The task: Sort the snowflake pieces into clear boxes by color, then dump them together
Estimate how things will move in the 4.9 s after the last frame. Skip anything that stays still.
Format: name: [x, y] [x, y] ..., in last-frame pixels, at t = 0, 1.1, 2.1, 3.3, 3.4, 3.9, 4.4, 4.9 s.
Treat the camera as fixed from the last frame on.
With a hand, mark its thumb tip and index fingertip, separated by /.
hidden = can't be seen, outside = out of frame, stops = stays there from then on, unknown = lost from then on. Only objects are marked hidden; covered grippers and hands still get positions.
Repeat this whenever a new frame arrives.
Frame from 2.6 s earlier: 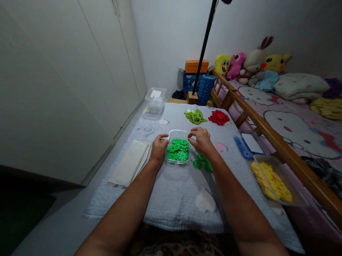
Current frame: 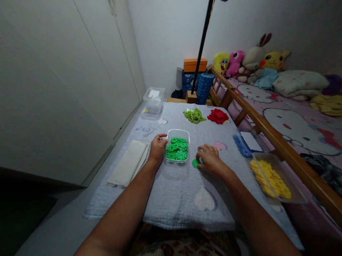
green snowflake piece: [196, 164] [174, 149] hidden hidden hidden hidden hidden hidden
green snowflake piece: hidden hidden hidden [204, 148] [204, 148] [199, 144] [179, 146] [174, 141]
right hand: [198, 164]/[196, 160] [176, 148]/[174, 150] [200, 167]/[201, 150] [202, 149]/[202, 146] [203, 149]/[203, 146] [201, 141]/[201, 142] [181, 147]/[180, 147] [178, 139]/[176, 140]

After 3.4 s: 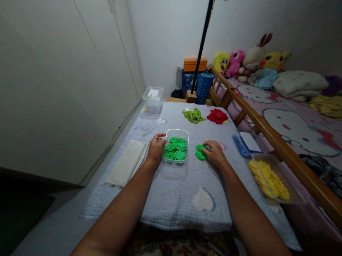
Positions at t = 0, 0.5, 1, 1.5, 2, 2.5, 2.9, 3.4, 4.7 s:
green snowflake piece: [204, 148] [198, 144] [178, 146] [173, 141] hidden hidden hidden hidden hidden
green snowflake piece: hidden hidden hidden hidden [202, 149] [201, 149] [199, 142] [181, 144] hidden
right hand: [202, 149]/[202, 146] [200, 141]/[200, 142] [180, 147]/[178, 147] [177, 138]/[175, 140] [199, 138]/[197, 137] [201, 148]/[201, 147] [200, 142]/[203, 143] [182, 143]/[182, 145] [201, 151]/[201, 150]

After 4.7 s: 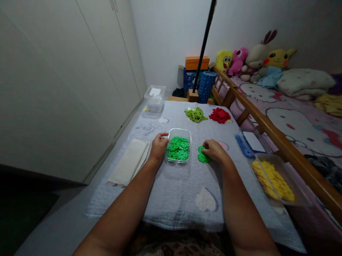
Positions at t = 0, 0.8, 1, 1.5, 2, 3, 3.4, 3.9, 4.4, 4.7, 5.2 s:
green snowflake piece: [201, 149] [178, 149] [179, 149] hidden hidden hidden hidden hidden hidden hidden hidden
green snowflake piece: [207, 159] [207, 159] [207, 159] [207, 159] [206, 156] [177, 150] hidden hidden hidden hidden hidden
green snowflake piece: hidden hidden hidden [201, 156] [201, 156] [201, 156] [201, 156] [202, 156] [201, 155] [201, 143] [180, 145]
right hand: [203, 150]/[204, 150] [181, 148]/[179, 150] [181, 149]/[180, 150] [201, 146]/[200, 145] [206, 156]/[206, 154] [180, 149]/[177, 150] [194, 141]/[192, 141] [206, 159]/[206, 155] [205, 157]/[206, 154] [202, 145]/[205, 143] [183, 146]/[181, 146]

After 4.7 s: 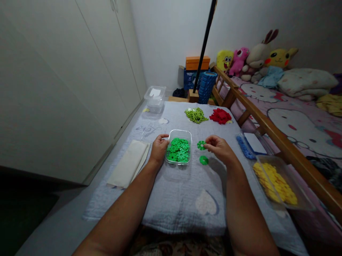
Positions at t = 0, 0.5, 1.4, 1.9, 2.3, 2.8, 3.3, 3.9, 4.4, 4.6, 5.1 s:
clear plastic lid: [150, 134] [150, 134] [150, 134] [150, 134] [150, 134] [150, 134] [150, 134] [152, 135] [157, 132] [161, 120] [174, 117]
green snowflake piece: [201, 145] [180, 147] hidden hidden hidden hidden hidden hidden hidden hidden hidden
green snowflake piece: [204, 160] [203, 160] [203, 160] [201, 148] [183, 141] [179, 142] hidden hidden hidden hidden hidden
left hand: [170, 141]/[169, 137] [170, 141]/[169, 137] [170, 142]/[169, 137] [170, 142]/[169, 138] [174, 141]/[172, 137] [174, 140]/[172, 138] [165, 139]/[165, 135] [159, 143]/[158, 140] [160, 137]/[160, 138] [162, 135]/[161, 137] [154, 130]/[156, 135]
right hand: [203, 146]/[205, 145] [183, 148]/[181, 148] [204, 161]/[205, 158] [201, 147]/[203, 146] [187, 139]/[185, 139] [183, 140]/[178, 140] [198, 138]/[197, 139] [200, 144]/[199, 145] [201, 144]/[199, 145] [201, 144]/[200, 145] [199, 140]/[198, 137]

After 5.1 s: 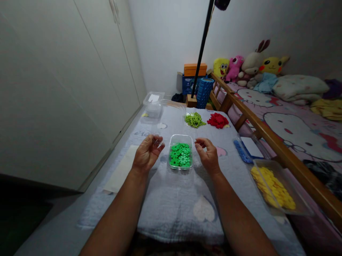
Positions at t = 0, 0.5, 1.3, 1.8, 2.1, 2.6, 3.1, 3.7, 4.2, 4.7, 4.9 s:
clear plastic lid: [171, 122] [181, 132] [180, 149] [180, 150] [180, 151] [180, 150] [181, 147] stops
left hand: [152, 136]/[154, 140] [168, 144]/[165, 141] [171, 150]/[167, 155] [170, 151]/[166, 155] [170, 152]/[168, 150] [171, 152]/[170, 144] [171, 146]/[170, 142] [173, 150]/[170, 142] stops
right hand: [196, 145]/[196, 142] [191, 147]/[193, 137] [192, 159]/[192, 149] [193, 160]/[192, 150] [192, 161]/[192, 150] [190, 160]/[192, 150] [191, 155]/[194, 148] stops

